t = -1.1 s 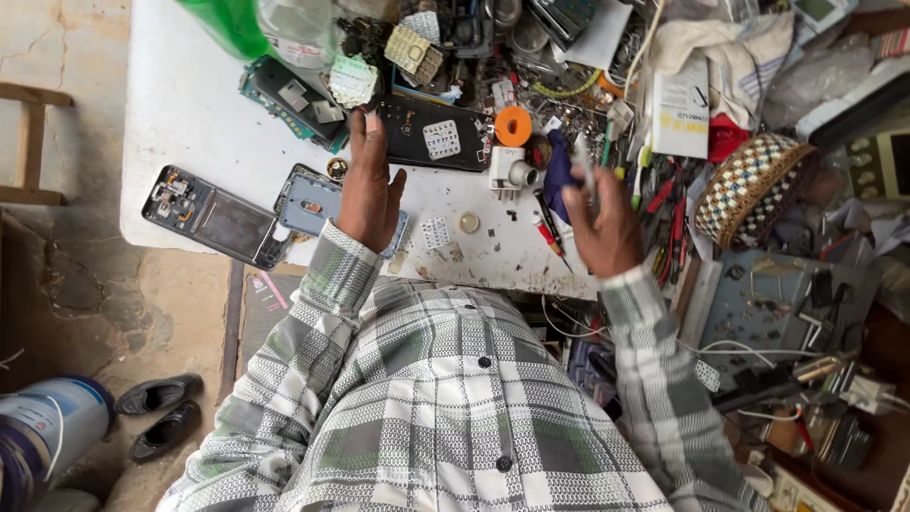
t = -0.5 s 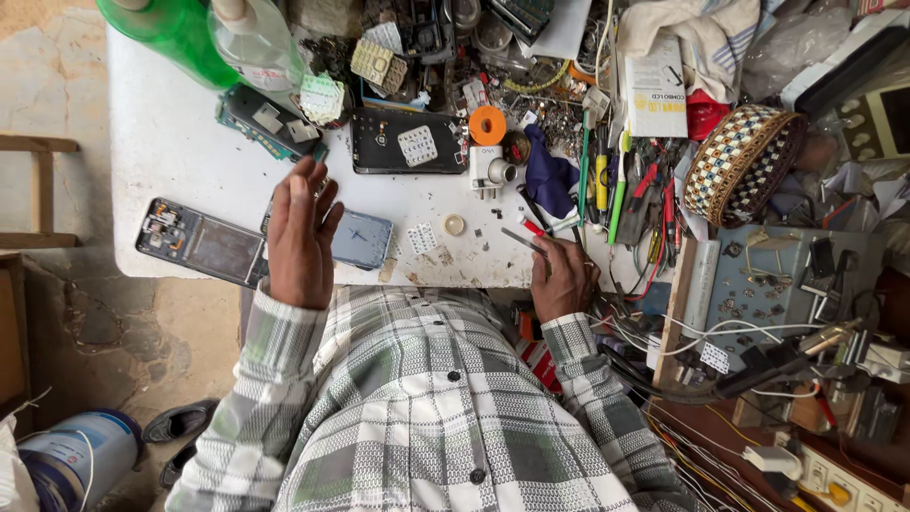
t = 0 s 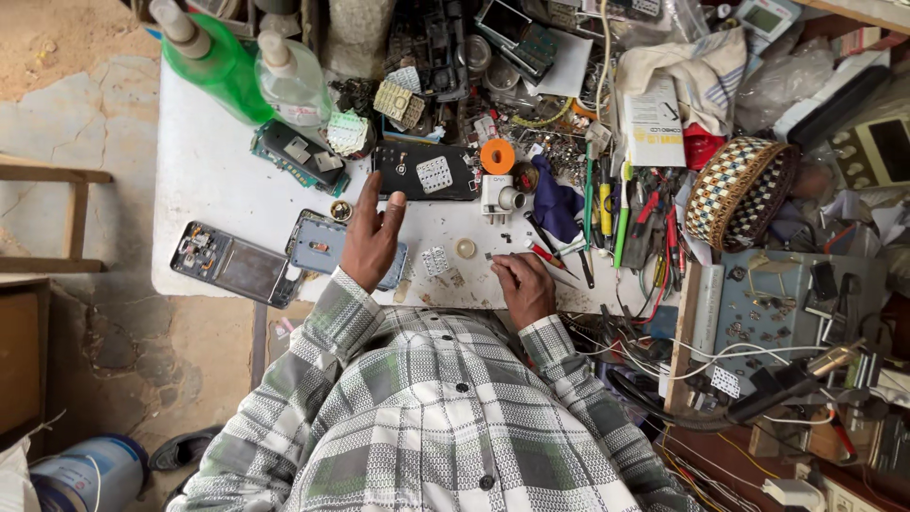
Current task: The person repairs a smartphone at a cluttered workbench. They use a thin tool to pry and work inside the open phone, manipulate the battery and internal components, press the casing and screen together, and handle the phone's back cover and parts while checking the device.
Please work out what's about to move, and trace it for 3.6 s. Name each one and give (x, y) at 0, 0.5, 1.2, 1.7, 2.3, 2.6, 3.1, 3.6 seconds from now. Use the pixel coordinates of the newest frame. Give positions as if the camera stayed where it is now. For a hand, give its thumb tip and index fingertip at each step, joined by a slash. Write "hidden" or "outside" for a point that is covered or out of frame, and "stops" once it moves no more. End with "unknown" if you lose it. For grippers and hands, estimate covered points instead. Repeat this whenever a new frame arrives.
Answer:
left hand: (403, 186)/(378, 161) (414, 189)/(394, 155) (417, 310)/(407, 313) (400, 332)/(409, 330) (401, 339)/(422, 347) (389, 338)/(416, 345) (388, 335)/(402, 319) (399, 323)/(399, 309)
right hand: (488, 259)/(491, 245) (456, 187)/(466, 165) (487, 293)/(502, 268) (466, 311)/(458, 267) (449, 320)/(429, 260) (451, 325)/(429, 259) (459, 340)/(443, 315) (501, 339)/(494, 326)

